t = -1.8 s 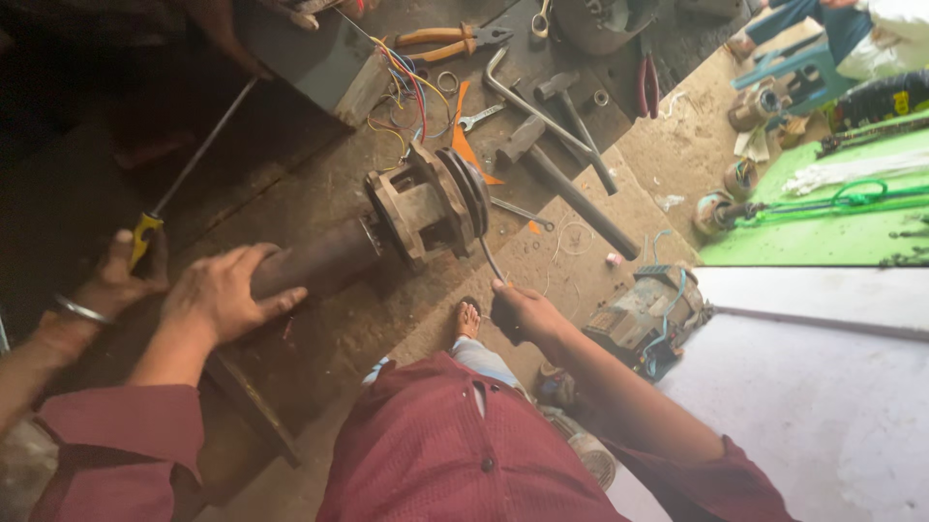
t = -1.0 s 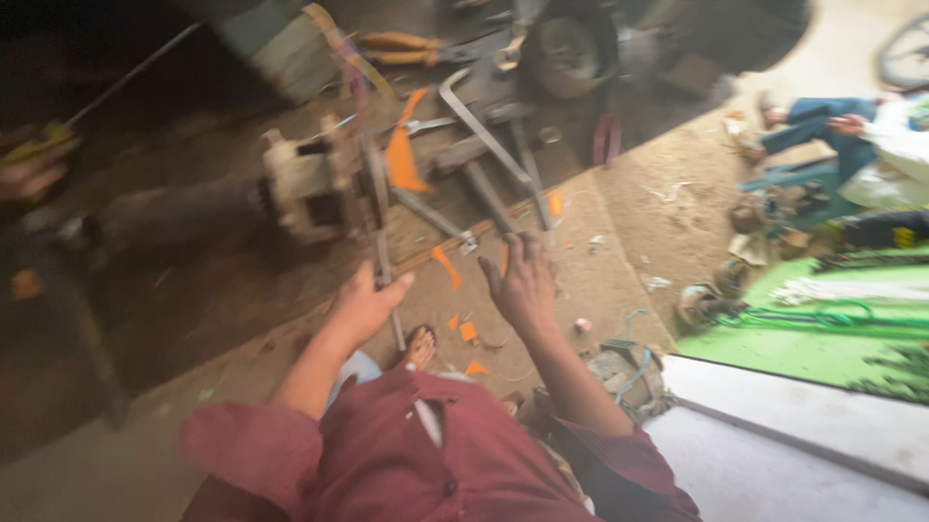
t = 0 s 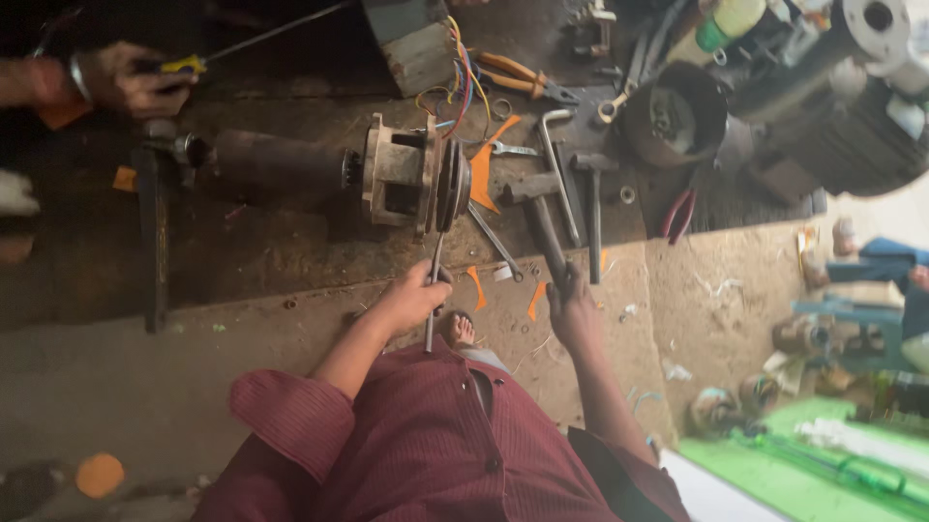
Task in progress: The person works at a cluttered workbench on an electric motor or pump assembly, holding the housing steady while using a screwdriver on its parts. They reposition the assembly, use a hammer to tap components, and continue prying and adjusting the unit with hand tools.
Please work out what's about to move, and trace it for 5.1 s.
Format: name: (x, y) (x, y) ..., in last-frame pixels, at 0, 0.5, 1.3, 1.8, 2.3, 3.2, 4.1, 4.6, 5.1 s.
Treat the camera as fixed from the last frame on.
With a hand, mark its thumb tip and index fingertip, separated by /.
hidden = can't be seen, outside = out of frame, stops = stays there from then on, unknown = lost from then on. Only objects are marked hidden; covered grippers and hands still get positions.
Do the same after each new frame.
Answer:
long steel screwdriver rod: (434, 283) (427, 279) (427, 273) (441, 273) (437, 279) (442, 272) (456, 296) (463, 296) (451, 290)
small metal-handled hammer: (594, 206) (594, 206) (600, 190) (550, 299) (465, 384) (439, 406) (491, 388) (552, 378) (585, 257)
left hand: (448, 285)/(447, 282) (453, 261)/(431, 256) (452, 256)/(437, 259) (467, 235)/(457, 248) (463, 269)/(450, 271) (471, 266)/(449, 256) (466, 268)/(463, 259) (464, 267)/(459, 257) (462, 265)/(451, 254)
right hand: (550, 286)/(571, 262) (534, 271)/(550, 250) (588, 210)/(593, 202) (558, 337)/(568, 307) (480, 426)/(493, 381) (462, 449)/(468, 393) (508, 438)/(516, 389) (558, 426)/(585, 381) (577, 278)/(594, 251)

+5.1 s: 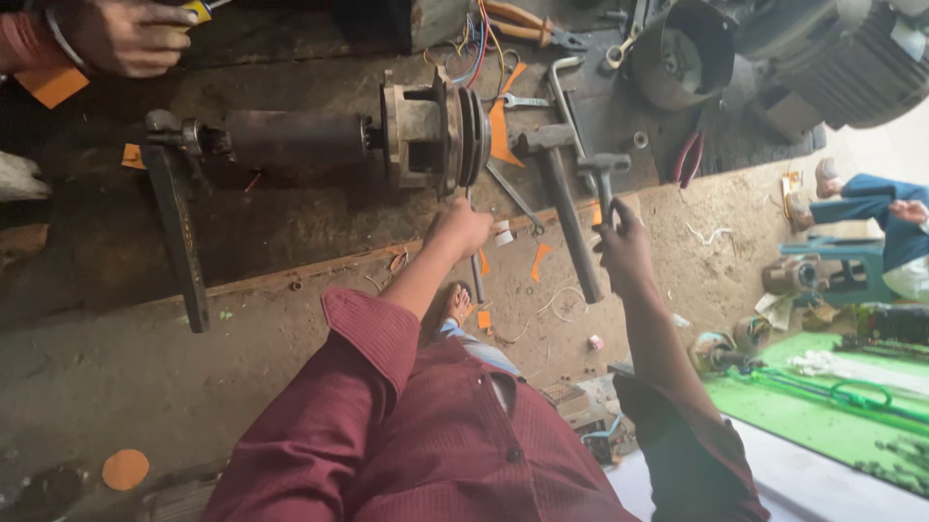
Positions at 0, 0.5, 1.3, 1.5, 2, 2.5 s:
small metal-handled hammer: (607, 199) (589, 146) stops
dark pipe wrench: (171, 218) (171, 218) (179, 167) (170, 158) (160, 162) (157, 166)
left hand: (484, 219)/(469, 211) (485, 193)/(465, 204) (204, 176)/(150, 159) (197, 169)/(149, 153) (189, 176)/(142, 159) (188, 177)/(139, 154)
right hand: (599, 222)/(613, 195) (545, 180)/(557, 157) (465, 253)/(463, 236) (468, 251)/(464, 240) (481, 318)/(494, 287) (477, 301)/(491, 268)

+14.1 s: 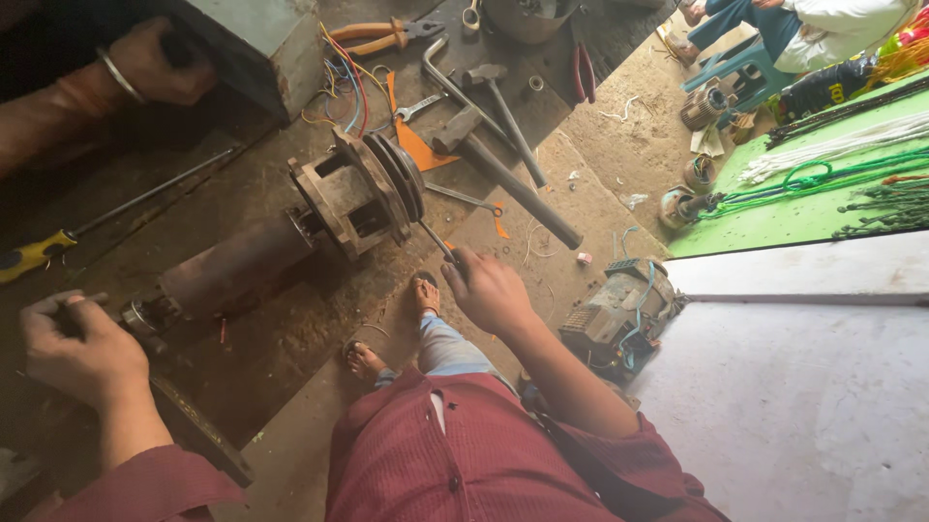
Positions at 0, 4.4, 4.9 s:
right hand: (445, 271)/(455, 255) (441, 310)/(450, 267) (435, 283)/(460, 281)

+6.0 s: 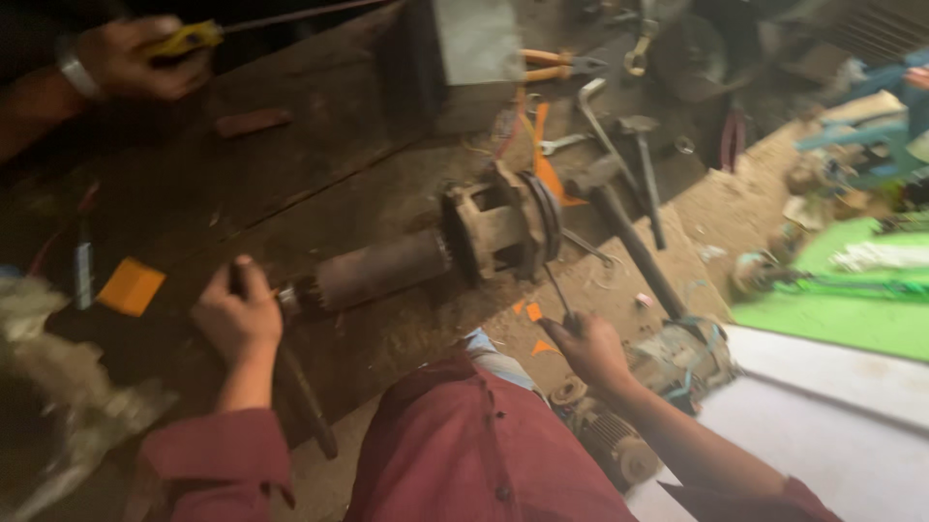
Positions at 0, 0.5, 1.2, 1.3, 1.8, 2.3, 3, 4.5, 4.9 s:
dark pipe wrench: (290, 370) (278, 357) (278, 356) (277, 354) (265, 344) (265, 345) (286, 355) stops
left hand: (244, 257)/(254, 274) (251, 233)/(253, 258) (242, 238)/(251, 251) (240, 238)/(248, 248) (234, 251)/(245, 261) (229, 248)/(247, 265) (241, 233)/(249, 247) stops

